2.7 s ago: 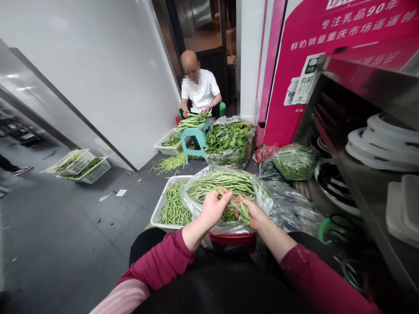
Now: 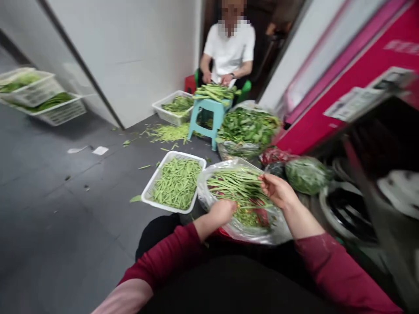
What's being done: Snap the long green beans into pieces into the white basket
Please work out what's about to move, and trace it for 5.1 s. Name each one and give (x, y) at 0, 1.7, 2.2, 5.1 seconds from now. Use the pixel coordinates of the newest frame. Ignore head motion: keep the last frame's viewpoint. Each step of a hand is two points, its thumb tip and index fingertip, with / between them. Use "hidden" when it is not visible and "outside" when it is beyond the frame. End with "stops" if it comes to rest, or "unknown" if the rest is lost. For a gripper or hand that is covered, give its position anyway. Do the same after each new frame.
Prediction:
long green bean: hidden (284, 227) (279, 247) hidden
right hand: (261, 179)/(260, 179) (287, 247)/(280, 248) (289, 266)/(277, 265) (199, 188)/(198, 187)

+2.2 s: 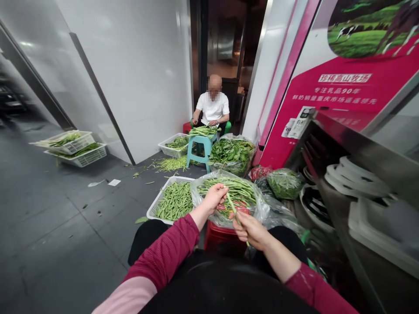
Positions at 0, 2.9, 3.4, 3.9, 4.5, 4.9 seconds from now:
short green bean piece: (150, 182) (150, 182) (150, 182) (164, 182) hidden hidden
left hand: (228, 188)/(226, 190) (151, 192)/(152, 190) (153, 186)/(154, 186) (166, 190)/(167, 189) (177, 192)/(179, 193) (213, 197)/(212, 196)
right hand: (236, 213)/(232, 218) (196, 204)/(196, 204) (194, 207)/(198, 204) unknown

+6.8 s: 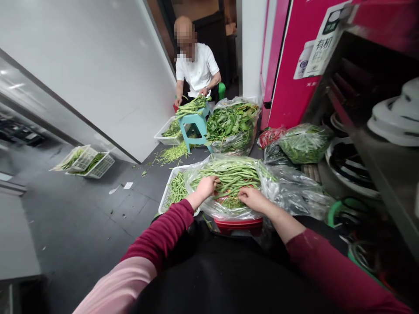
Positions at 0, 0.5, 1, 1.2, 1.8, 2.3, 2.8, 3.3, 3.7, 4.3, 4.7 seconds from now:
long green bean: (215, 181) (207, 175) (234, 192) (231, 192) (227, 191) (235, 194) hidden hidden hidden hidden hidden
bunch of green bean pieces: hidden hidden hidden hidden hidden hidden (257, 201) (245, 205) (254, 204) (251, 198) (256, 204)
left hand: (219, 180)/(220, 181) (214, 168)/(214, 172) (228, 179)/(230, 183) (223, 176)/(223, 179) (219, 174)/(218, 179) (234, 188)/(232, 191) (229, 198)/(227, 199) (244, 210)/(243, 214) (234, 172)/(236, 181) (246, 182)/(241, 185) (239, 183)/(236, 194)
right hand: (240, 197)/(239, 198) (233, 202)/(236, 206) (239, 189)/(239, 197) (235, 195)/(236, 202) (238, 197)/(241, 205) (236, 193)/(237, 198) (245, 185)/(251, 190) (236, 189)/(240, 194) (242, 194)/(244, 199) (246, 182)/(247, 188) (243, 190)/(246, 196)

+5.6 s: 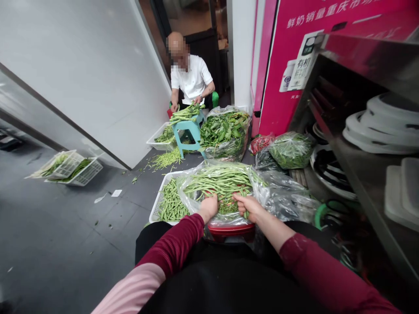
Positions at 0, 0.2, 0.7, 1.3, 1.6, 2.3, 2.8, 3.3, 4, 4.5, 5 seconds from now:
bunch of green bean pieces: (245, 212) (246, 211) (242, 208) (240, 212) (248, 215) (250, 199) (247, 210) (239, 212) (255, 200) (251, 205) (237, 208)
left hand: (219, 202)/(216, 198) (219, 201)/(219, 199) (230, 203)/(231, 200) (233, 218)/(233, 227) (227, 195)/(227, 194) (225, 184)/(220, 190) (229, 187)/(227, 194) (236, 195)/(232, 203) (217, 200)/(217, 196) (220, 197)/(219, 197) (226, 196)/(225, 202)
right hand: (233, 194)/(236, 198) (233, 195)/(235, 199) (234, 192)/(236, 196) (232, 199)/(236, 200) (236, 200)/(235, 202) (247, 183)/(246, 189) (238, 191)/(238, 199) (233, 194)/(233, 201) (248, 189)/(248, 188) (240, 190)/(243, 192) (228, 191)/(232, 195)

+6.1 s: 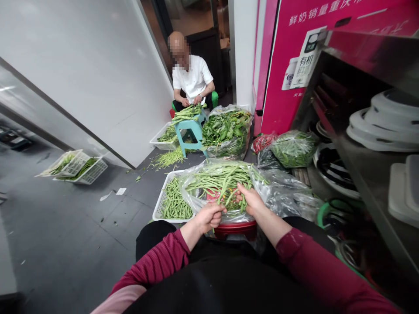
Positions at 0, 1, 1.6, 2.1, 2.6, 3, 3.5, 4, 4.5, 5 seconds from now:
bunch of green bean pieces: (243, 202) (245, 214) (250, 210) (242, 209) (246, 207) (242, 210) (249, 214) (244, 204) (249, 193) (248, 195)
few long green beans: (225, 196) (216, 182) (202, 157) (218, 161) (214, 173) (227, 175) (238, 187) (231, 187) (216, 183) (215, 176)
left hand: (225, 206)/(225, 211) (223, 183)/(229, 189) (216, 172)/(212, 177) (230, 189)/(226, 194) (230, 188)/(225, 189) (236, 195)/(229, 196) (234, 208)/(230, 205) (238, 196)/(234, 204) (225, 195)/(227, 200) (224, 190)/(221, 195)
right hand: (237, 183)/(240, 189) (234, 199)/(236, 209) (239, 188)/(241, 199) (234, 188)/(234, 196) (238, 187)/(241, 192) (231, 193)/(229, 196) (235, 209)/(237, 209) (232, 191)/(236, 194) (244, 178)/(248, 182) (244, 179)/(246, 184)

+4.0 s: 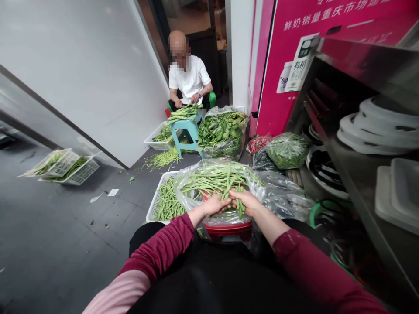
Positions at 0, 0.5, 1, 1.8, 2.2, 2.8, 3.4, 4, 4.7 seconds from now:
bunch of green bean pieces: (240, 206) (245, 195) (245, 196) (244, 205) (245, 202) (242, 212) (248, 201) (245, 211) (233, 203)
few long green beans: (227, 188) (212, 184) (212, 177) (216, 177) (211, 179) (212, 171) (235, 192) (222, 182) (216, 197)
left hand: (235, 197)/(231, 205) (221, 196)/(223, 202) (221, 192)/(218, 197) (221, 183)/(224, 188) (221, 179)/(218, 181) (223, 179)/(223, 182) (239, 198)/(240, 203) (227, 188)/(227, 196) (219, 208)/(217, 202)
right hand: (228, 192)/(233, 195) (241, 180)/(244, 183) (241, 181)/(243, 186) (235, 190)/(234, 192) (237, 185)/(237, 191) (229, 196)/(231, 198) (241, 185)/(242, 190) (234, 195)/(232, 197) (223, 194)/(224, 190)

